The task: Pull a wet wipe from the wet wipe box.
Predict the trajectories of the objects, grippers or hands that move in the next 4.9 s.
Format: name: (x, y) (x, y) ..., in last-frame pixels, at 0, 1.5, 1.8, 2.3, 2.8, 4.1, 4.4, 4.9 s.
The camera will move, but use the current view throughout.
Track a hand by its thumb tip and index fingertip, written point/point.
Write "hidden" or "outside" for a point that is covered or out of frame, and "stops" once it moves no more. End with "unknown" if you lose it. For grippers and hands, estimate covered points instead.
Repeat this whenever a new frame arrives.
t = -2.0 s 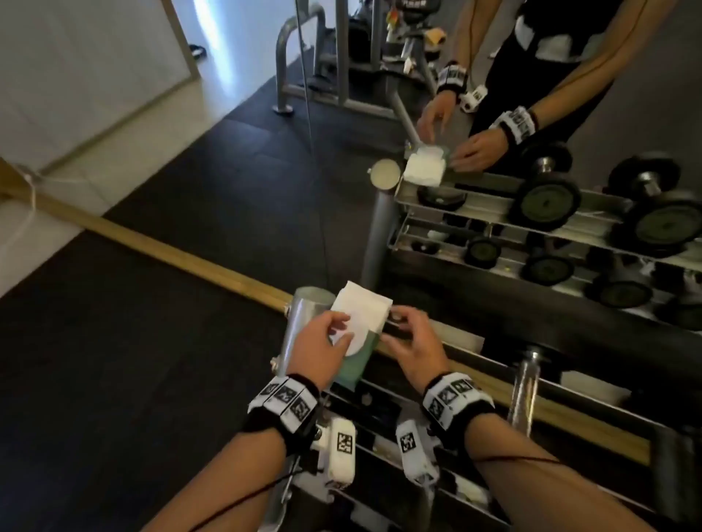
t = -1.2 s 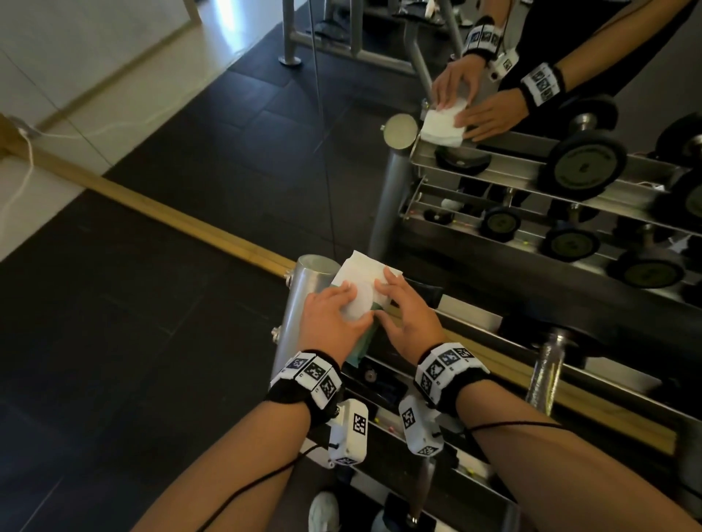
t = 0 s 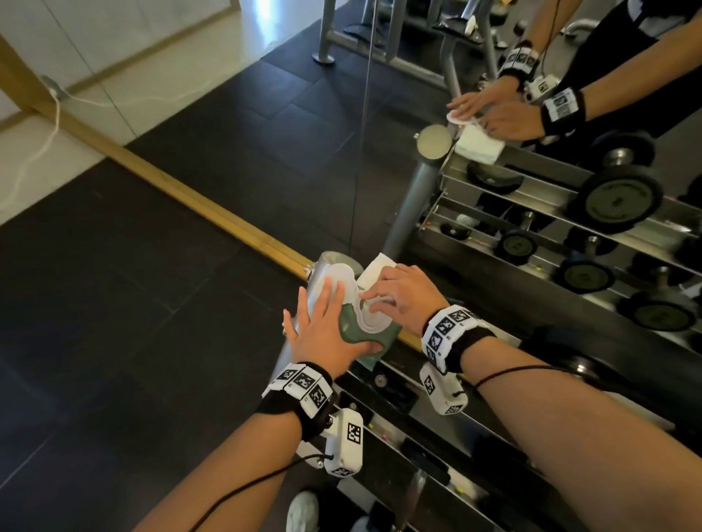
left hand: (379, 343)/(337, 280) (382, 344)/(348, 286) (383, 340)/(352, 283) (381, 344)/(348, 286) (380, 347)/(349, 289) (379, 345)/(350, 287) (380, 337)/(357, 286) (385, 336)/(359, 287)
right hand: (369, 305)/(360, 297) (366, 309)/(370, 309) (384, 321)/(383, 324) (380, 312)/(380, 310) (379, 314)/(378, 314) (375, 313)/(378, 311) (380, 313)/(381, 312) (408, 273)/(407, 275)

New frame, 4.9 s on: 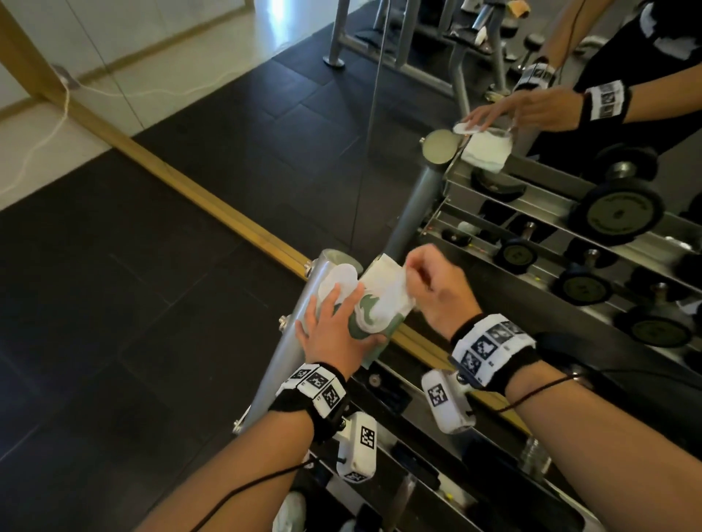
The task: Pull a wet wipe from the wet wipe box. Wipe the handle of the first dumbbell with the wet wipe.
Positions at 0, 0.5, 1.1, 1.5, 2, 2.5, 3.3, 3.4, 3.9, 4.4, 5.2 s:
green wet wipe pack with white flip lid: (372, 317) (346, 308) stops
white wet wipe: (393, 296) (528, 344) (691, 479) (659, 501) (672, 448) (612, 400) (579, 436) (596, 413) (570, 441) (569, 427) (563, 452)
left hand: (382, 336)/(358, 285) (473, 329)/(487, 282) (678, 434)/(680, 443) (649, 449)/(642, 436) (569, 446)/(562, 434) (582, 499)/(516, 418) (582, 502)/(511, 431) (581, 502)/(511, 432) (580, 499)/(511, 432) (578, 500)/(510, 433) (583, 506)/(512, 435)
right hand: (408, 273)/(406, 274) (557, 326)/(559, 329) outside (693, 476)/(690, 498) (659, 446)/(676, 443) (627, 423)/(605, 391) (597, 436)/(558, 418) (612, 417)/(575, 398) (597, 476)/(549, 448) (584, 454)/(550, 430) (592, 478)/(550, 454)

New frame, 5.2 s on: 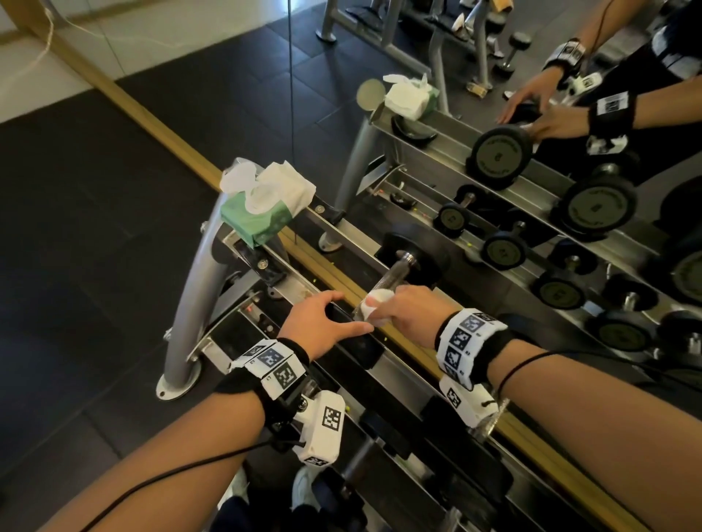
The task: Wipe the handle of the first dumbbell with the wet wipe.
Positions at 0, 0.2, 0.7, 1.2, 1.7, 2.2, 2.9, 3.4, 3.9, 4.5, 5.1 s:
white wet wipe: (376, 303) (399, 282) (379, 297) (369, 312) (424, 308) (437, 325) (407, 286) (367, 306) (393, 286) (400, 283) (404, 286)
left hand: (370, 328)/(343, 291) (370, 327)/(342, 290) (384, 352)/(335, 291) (377, 347)/(337, 293) (360, 364)/(383, 334) (356, 366)/(374, 339) (361, 374)/(366, 335) (369, 365)/(342, 299) (376, 359)/(325, 291) (374, 358)/(329, 292) (371, 355)/(344, 294)
right hand: (391, 320)/(369, 307) (414, 284)/(388, 272) (387, 307)/(368, 298) (381, 320)/(359, 316) (441, 325)/(425, 299) (442, 331)/(431, 311) (423, 292)/(400, 276) (378, 321)/(362, 311) (414, 304)/(382, 284) (419, 295)/(389, 273) (424, 294)/(391, 275)

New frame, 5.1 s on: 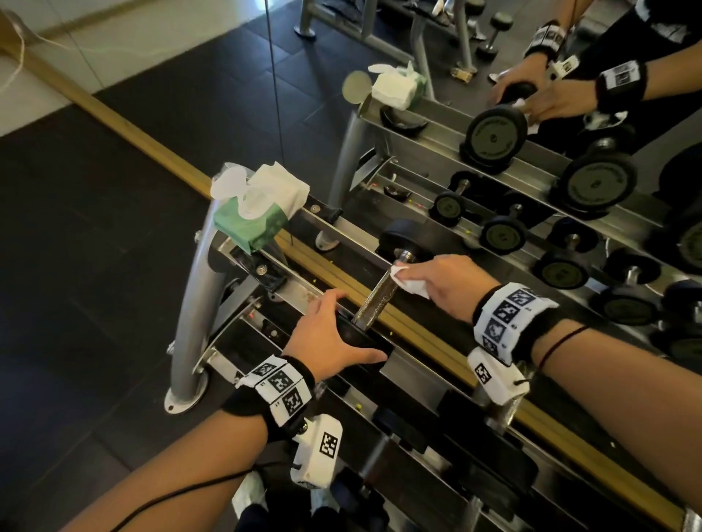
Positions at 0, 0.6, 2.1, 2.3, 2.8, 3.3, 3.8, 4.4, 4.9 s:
white wet wipe: (409, 281) (428, 301) (384, 302) (399, 302) (389, 288) (423, 298) (409, 299) (385, 288) (394, 283)
left hand: (381, 355)/(348, 293) (371, 374)/(382, 340) (355, 372)/(369, 332) (359, 374)/(372, 334) (348, 370)/(363, 330) (367, 375)/(388, 341) (361, 377)/(369, 342) (356, 371)/(369, 336) (354, 370)/(363, 333)
right hand: (431, 286)/(395, 270) (442, 301)/(412, 288) (406, 314)/(370, 299) (418, 304)/(381, 291) (409, 310)/(372, 291) (435, 301)/(414, 286) (408, 294)/(408, 283) (387, 303)/(377, 290) (396, 287)/(386, 275)

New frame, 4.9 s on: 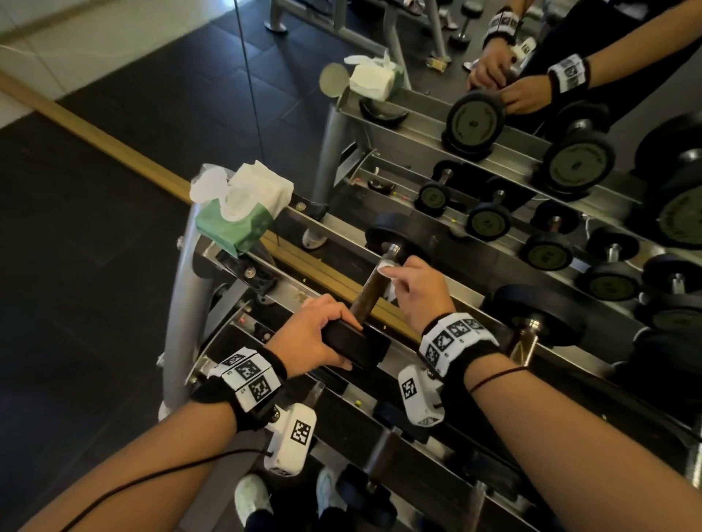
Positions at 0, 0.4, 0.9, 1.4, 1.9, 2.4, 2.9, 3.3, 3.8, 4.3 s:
white wet wipe: (387, 276) (390, 279) (385, 314) (396, 270) (397, 305) (408, 288) (401, 289) (388, 253) (364, 314) (379, 276)
left hand: (353, 368)/(360, 329) (352, 368)/(360, 331) (354, 365)/(361, 332) (341, 365)/(351, 329) (344, 363)/(357, 325) (348, 364)/(363, 327) (359, 370)/(377, 338) (351, 368)/(365, 331) stops
right hand: (390, 280)/(378, 269) (392, 281)/(377, 275) (389, 311)/(372, 301) (404, 271)/(389, 257) (405, 303)/(413, 283) (417, 290)/(413, 279) (401, 292)/(399, 281) (392, 263)/(389, 250) (367, 321)/(357, 312) (383, 286)/(373, 278)

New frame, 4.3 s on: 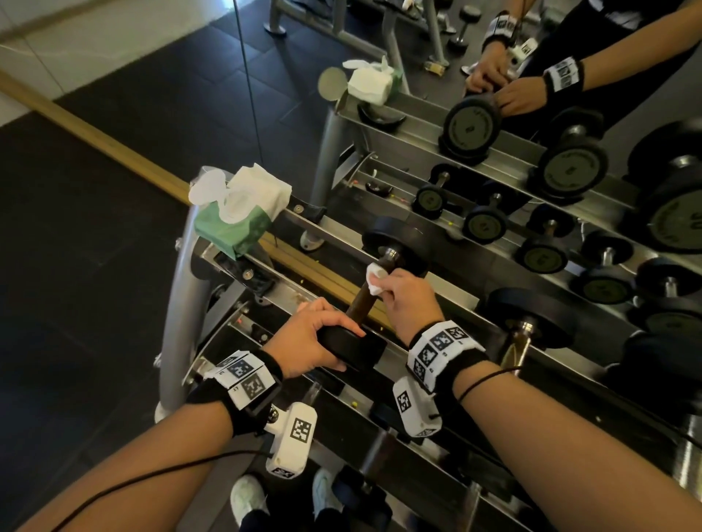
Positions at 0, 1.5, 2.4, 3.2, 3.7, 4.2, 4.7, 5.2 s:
white wet wipe: (375, 279) (388, 263) (382, 279) (403, 271) (402, 274) (377, 275) (387, 261) (386, 307)
left hand: (348, 369)/(365, 333) (342, 370)/(361, 331) (340, 368)/(360, 330) (330, 368)/(351, 330) (354, 364)/(374, 343) (337, 370)/(362, 334) (336, 370)/(362, 334) (332, 362)/(333, 297)
right hand: (379, 289)/(370, 280) (394, 270)/(388, 259) (382, 291)/(375, 278) (409, 276)/(400, 264) (411, 280)/(401, 265) (374, 283)/(371, 276) (391, 270)/(383, 257) (391, 313)/(380, 306)

